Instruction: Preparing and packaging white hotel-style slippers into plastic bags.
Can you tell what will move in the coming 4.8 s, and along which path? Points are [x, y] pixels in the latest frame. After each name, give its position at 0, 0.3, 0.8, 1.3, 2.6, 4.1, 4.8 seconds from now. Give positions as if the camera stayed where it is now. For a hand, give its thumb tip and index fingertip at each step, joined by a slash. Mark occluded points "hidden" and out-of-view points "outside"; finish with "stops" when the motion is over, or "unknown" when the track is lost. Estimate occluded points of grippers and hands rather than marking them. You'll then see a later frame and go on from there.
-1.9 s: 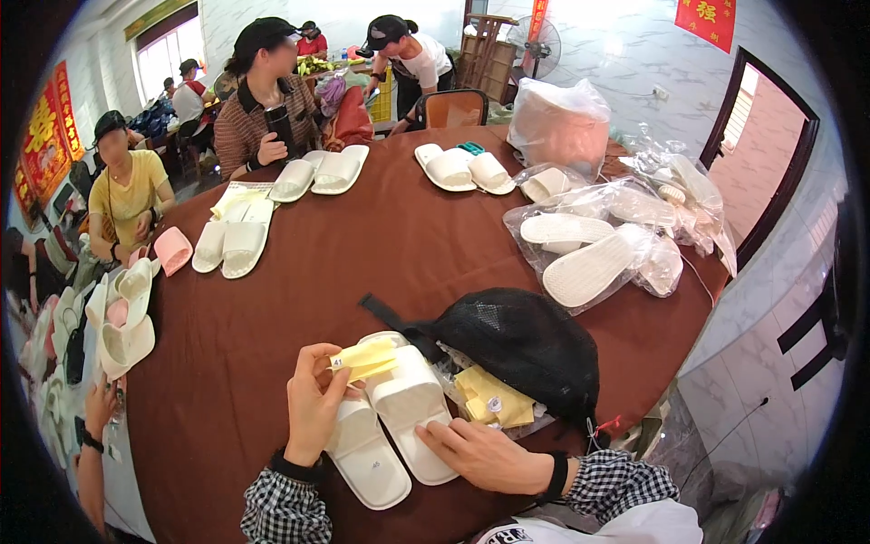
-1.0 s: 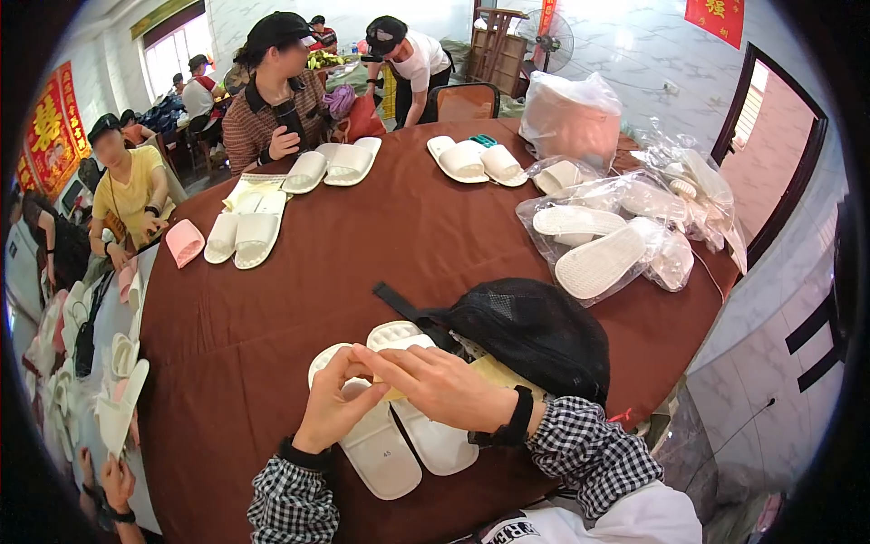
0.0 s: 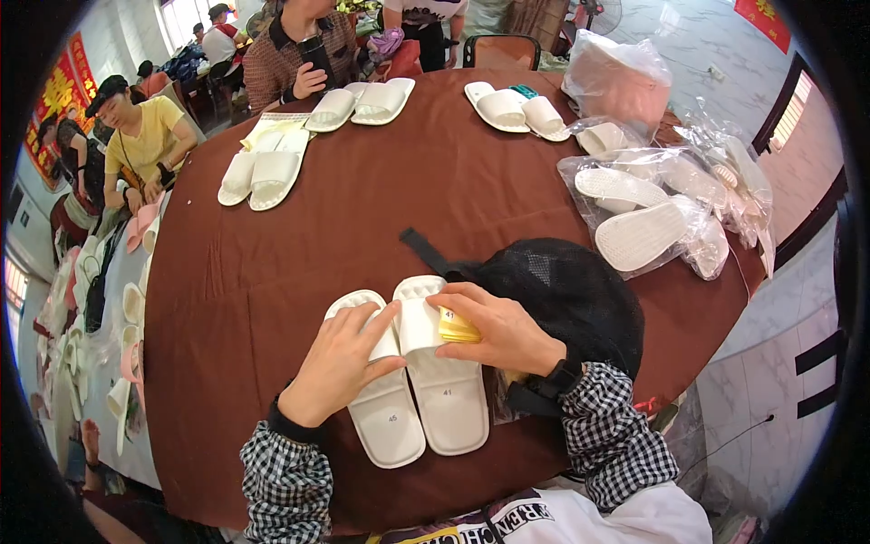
yellow size-sticker sheets: [458, 328] [468, 313] [500, 280] [485, 288] [415, 420] [407, 413] [396, 395]
white slipper: [377, 385] [344, 374] [343, 368] [346, 366] [291, 345] [125, 344] hidden
white slipper: [442, 367] [432, 354] [400, 294] [381, 315] [281, 408] hidden hidden
left hand: [396, 363]/[395, 303] [333, 329]/[325, 300] [325, 332]/[307, 322] [354, 396]/[327, 315] [365, 350]/[346, 295] [169, 360]/[156, 342] [388, 337]/[371, 288]
right hand: [439, 354]/[436, 297] [440, 349]/[444, 276] [460, 307]/[494, 238] [451, 314]/[480, 247] [409, 449]/[366, 410] [404, 434]/[388, 418] [405, 409]/[378, 370]

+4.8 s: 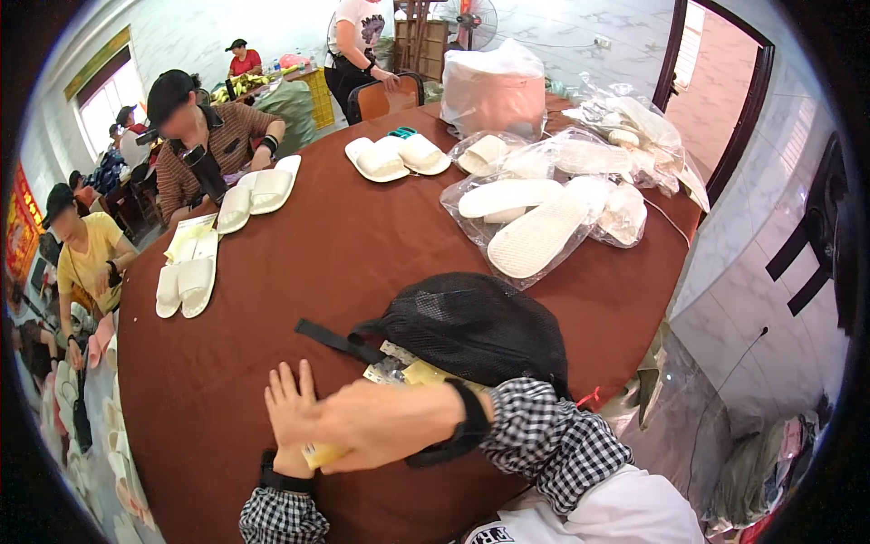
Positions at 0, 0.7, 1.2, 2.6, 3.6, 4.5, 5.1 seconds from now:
yellow size-sticker sheets: [324, 453] [306, 359] [278, 373] [275, 368] [301, 357] [542, 310] [540, 320]
white slipper: [508, 199] [508, 199] [508, 199] [579, 145] [558, 188] stops
white slipper: [541, 234] [541, 234] [541, 234] [567, 171] [586, 203] stops
clear plastic bag: [523, 222] [523, 222] [523, 222] [592, 115] [525, 252] [555, 275] [543, 267]
left hand: [330, 402]/[301, 364] [323, 368]/[340, 344] [261, 351]/[281, 339] [264, 347]/[282, 335] [324, 356]/[332, 339] [531, 317]/[533, 309] [534, 324]/[543, 309]
right hand: [335, 464]/[302, 436] [323, 364]/[287, 321] [356, 351]/[335, 316] [640, 30]/[631, 29] [631, 288]/[607, 269] [625, 347]/[608, 304] [573, 386]/[549, 375]

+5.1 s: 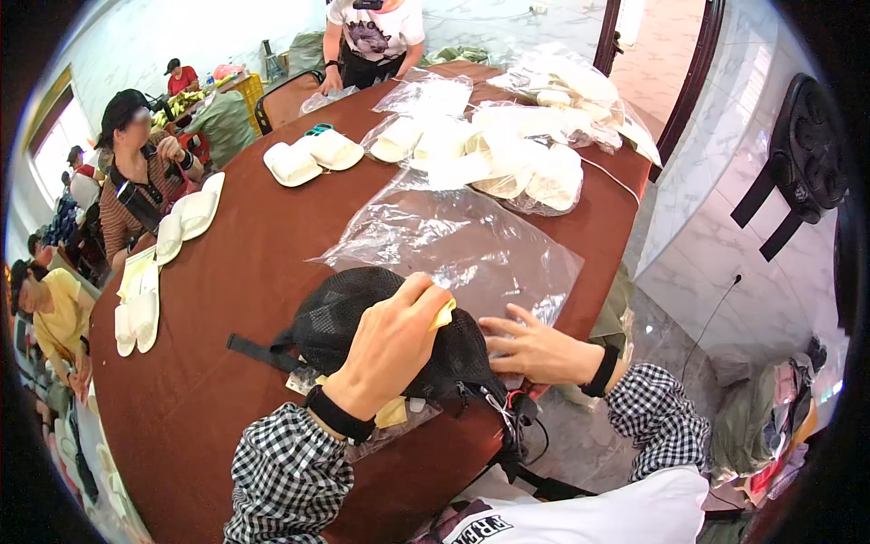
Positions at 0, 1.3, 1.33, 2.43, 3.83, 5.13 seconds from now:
yellow size-sticker sheets: [443, 314] [209, 434] [209, 434] [197, 437] [218, 449] [217, 445]
white slipper: [459, 163] [451, 132] [444, 126] [260, 444] stops
white slipper: [496, 177] [457, 152] [450, 148] [289, 442] [287, 430] [289, 426]
left hand: [437, 319]/[445, 301] [202, 417]/[209, 405] [201, 419]/[208, 407] [211, 442]/[201, 416] [243, 457]/[216, 416] [242, 452]/[213, 414]
right hand: [511, 371]/[482, 363] [492, 119]/[498, 125] [483, 111]/[489, 116] [297, 431]/[270, 383] [310, 416]/[264, 385] [313, 401]/[268, 374]

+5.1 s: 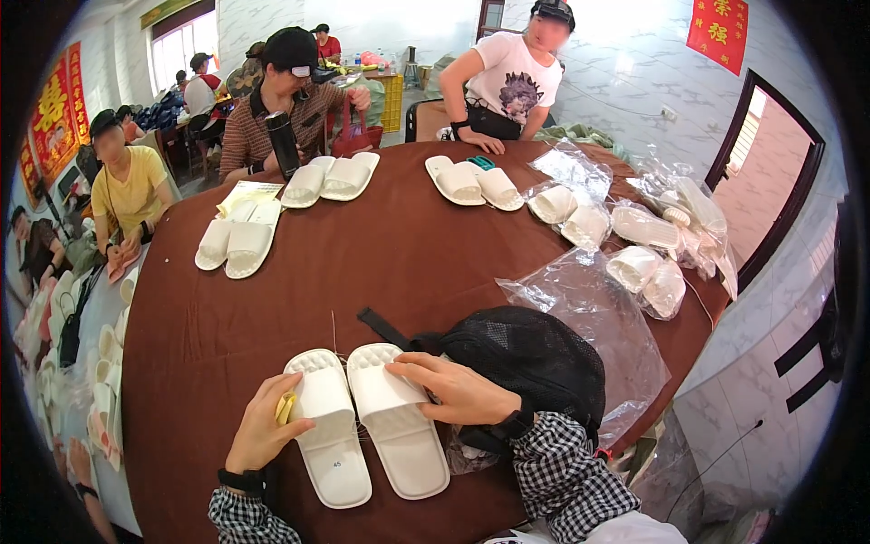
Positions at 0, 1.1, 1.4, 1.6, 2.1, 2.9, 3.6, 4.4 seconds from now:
yellow size-sticker sheets: [285, 408] [287, 407] [288, 407] [290, 402] [280, 399] [271, 400] [238, 389] [241, 386]
white slipper: [326, 427] [329, 426] [330, 426] [335, 422] [325, 417] [316, 420] [288, 374] [472, 216]
white slipper: [397, 420] [397, 422] [400, 419] [405, 414] [406, 405] [391, 400] [374, 400] [481, 257]
right hand: [423, 404]/[392, 364] [424, 408]/[395, 365] [429, 401]/[395, 362] [435, 394]/[402, 356] [431, 388]/[408, 348] [370, 419]/[369, 413] [340, 318]/[326, 325] [498, 203]/[488, 201]

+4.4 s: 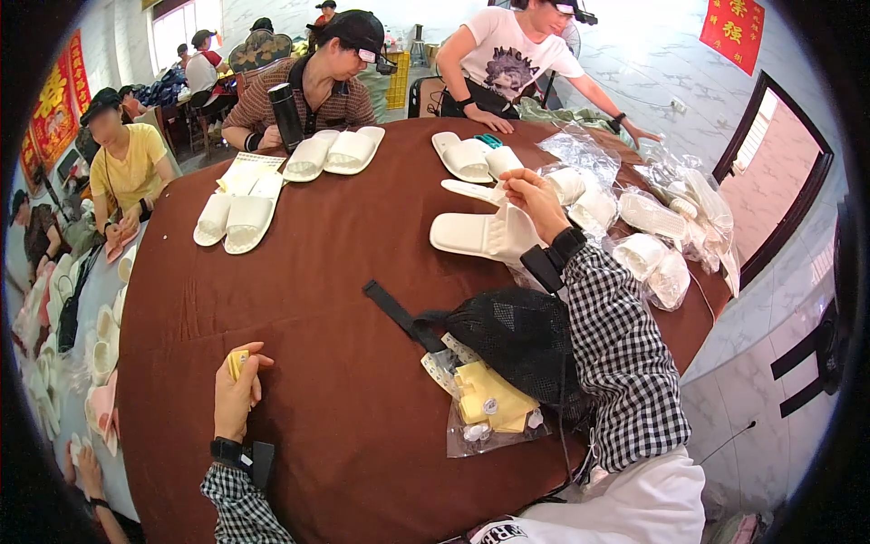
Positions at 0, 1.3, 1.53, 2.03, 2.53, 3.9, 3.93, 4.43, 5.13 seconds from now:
yellow size-sticker sheets: [238, 364] [236, 365] [222, 367] [226, 365] [230, 364] [265, 359] [288, 355] [571, 356] [582, 407]
white slipper: [478, 193] [510, 157] stops
white slipper: [487, 235] [506, 169] stops
clear plastic bag: [652, 269] [652, 269] [652, 269] [656, 266] [674, 224] [638, 290] [640, 291] [673, 304] [637, 303]
white slipper: [639, 256] [639, 256] [639, 256] [642, 255] [660, 210] [589, 209] stops
white slipper: [667, 280] [667, 280] [667, 280] [680, 279] [680, 250] hidden hidden hidden hidden
left hand: [252, 356]/[259, 347] [249, 357]/[257, 349] [235, 356]/[241, 347] [237, 353]/[243, 344] [242, 354]/[249, 345] [290, 353]/[289, 341] [310, 352]/[307, 337] [556, 351]/[573, 332] [570, 401]/[581, 393]
right hand: [507, 181]/[496, 178] [608, 169]/[607, 159] [668, 232]/[665, 229] [620, 301]/[639, 262] [694, 184]/[693, 185] [648, 347]/[645, 321] [650, 347]/[647, 322] [634, 367]/[635, 340] [665, 353]/[665, 333]

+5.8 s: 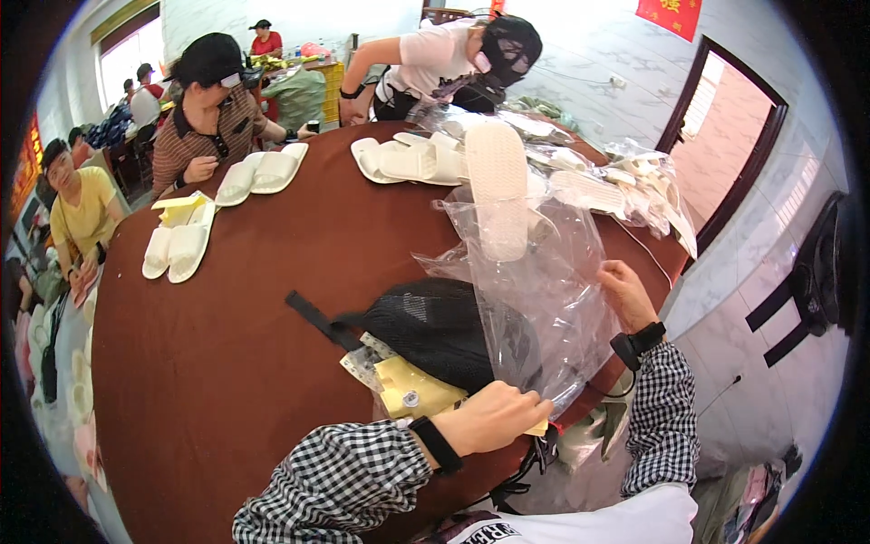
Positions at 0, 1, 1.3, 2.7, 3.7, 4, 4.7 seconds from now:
yellow size-sticker sheets: [537, 426] [530, 317] [522, 324] [206, 380] [141, 392] [149, 397] [151, 410]
clear plastic bag: [537, 292] [554, 270] [447, 290] stops
white slipper: [498, 189] [498, 189] [498, 189] [470, 153] [231, 361] [225, 341] [232, 332]
left hand: [524, 420]/[536, 409] [512, 322]/[516, 311] [505, 327]/[514, 315] [216, 376]/[222, 365] [158, 386]/[144, 366] [165, 393]/[147, 369] [171, 404]/[166, 391]
right hand: [598, 275]/[594, 273] [539, 355]/[526, 324] [537, 353]/[525, 322] [464, 143]/[474, 116] [298, 380]/[301, 343] [304, 386]/[302, 335] [282, 272]/[281, 249]

